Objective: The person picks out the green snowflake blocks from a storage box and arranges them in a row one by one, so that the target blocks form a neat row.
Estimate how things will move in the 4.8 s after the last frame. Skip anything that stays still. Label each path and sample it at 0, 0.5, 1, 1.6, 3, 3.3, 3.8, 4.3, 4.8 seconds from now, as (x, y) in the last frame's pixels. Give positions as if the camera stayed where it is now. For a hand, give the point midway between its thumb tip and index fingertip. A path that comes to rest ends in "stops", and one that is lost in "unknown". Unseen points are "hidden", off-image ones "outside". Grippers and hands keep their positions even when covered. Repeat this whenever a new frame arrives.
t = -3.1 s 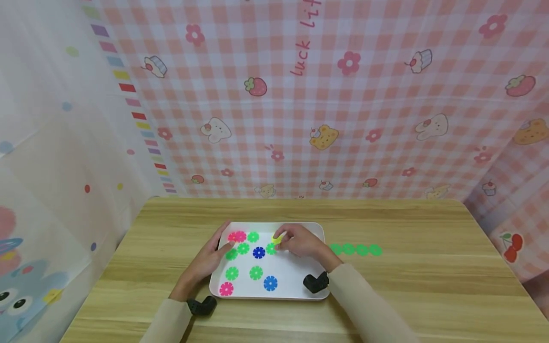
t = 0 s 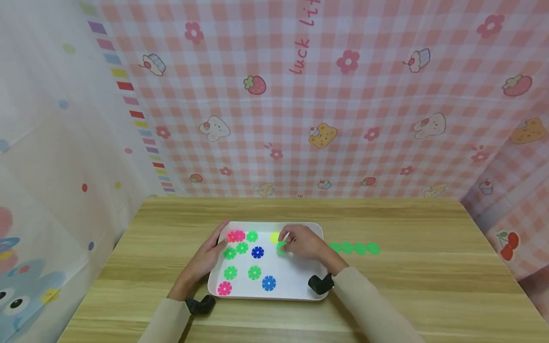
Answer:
green snowflake block: (281, 249) (311, 231) (360, 229) (389, 244) (387, 248) stops
right hand: (279, 242) (307, 227) (355, 224) (383, 237) (381, 242) (380, 241) (365, 229) (315, 234) (271, 256)

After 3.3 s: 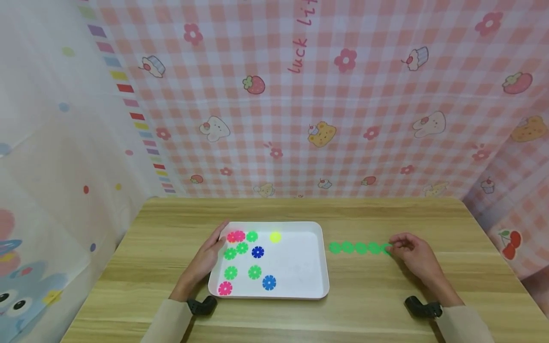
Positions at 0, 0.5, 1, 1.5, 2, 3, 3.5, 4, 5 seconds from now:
green snowflake block: (255, 272) (255, 272) (255, 272) (255, 272) (254, 272) (255, 273) (257, 269) (263, 263) (328, 237)
right hand: (381, 240) (365, 228) (315, 233) (271, 255) (254, 266) (255, 268) (256, 263) (263, 257) (326, 231)

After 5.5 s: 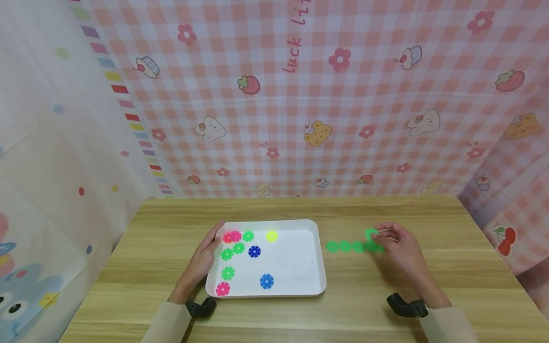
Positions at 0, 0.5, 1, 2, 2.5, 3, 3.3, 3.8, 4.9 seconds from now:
green snowflake block: (371, 234) (396, 242) (399, 245) stops
right hand: (366, 228) (390, 234) (394, 239) (392, 237) (341, 222) (272, 228) (255, 235) (245, 236) (245, 241)

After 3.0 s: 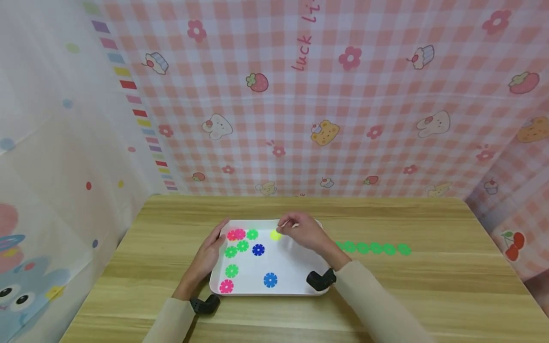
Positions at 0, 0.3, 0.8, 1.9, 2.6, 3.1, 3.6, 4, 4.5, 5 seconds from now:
green snowflake block: (252, 234) (252, 234) (249, 237) (249, 242) (250, 243) (259, 239) (269, 235) (281, 233) (311, 231) (365, 233)
right hand: (276, 227) (259, 234) (250, 235) (249, 239) (252, 238) (259, 232) (269, 230) (281, 228) (310, 225) (363, 226)

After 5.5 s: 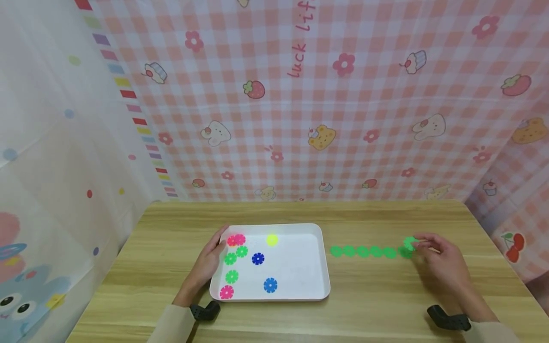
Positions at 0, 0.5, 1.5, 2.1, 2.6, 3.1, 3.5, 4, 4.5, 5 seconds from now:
green snowflake block: (410, 244) (418, 248) (417, 252) stops
right hand: (406, 236) (414, 241) (413, 245) (414, 244) (394, 235) (346, 231) (296, 244) (248, 260) (234, 268) (234, 271)

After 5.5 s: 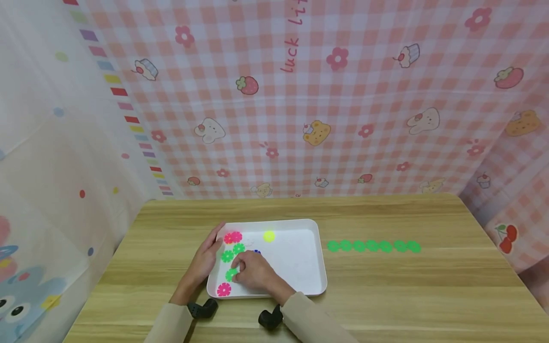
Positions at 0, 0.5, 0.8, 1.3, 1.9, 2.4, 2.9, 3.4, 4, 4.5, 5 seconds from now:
green snowflake block: (231, 275) (230, 276) (229, 278) (234, 273) (264, 254) (304, 239) (354, 231) (411, 231) (430, 241) (427, 246) (426, 246)
right hand: (234, 271) (234, 271) (234, 271) (237, 264) (265, 247) (303, 233) (352, 225) (406, 226) (424, 235) stops

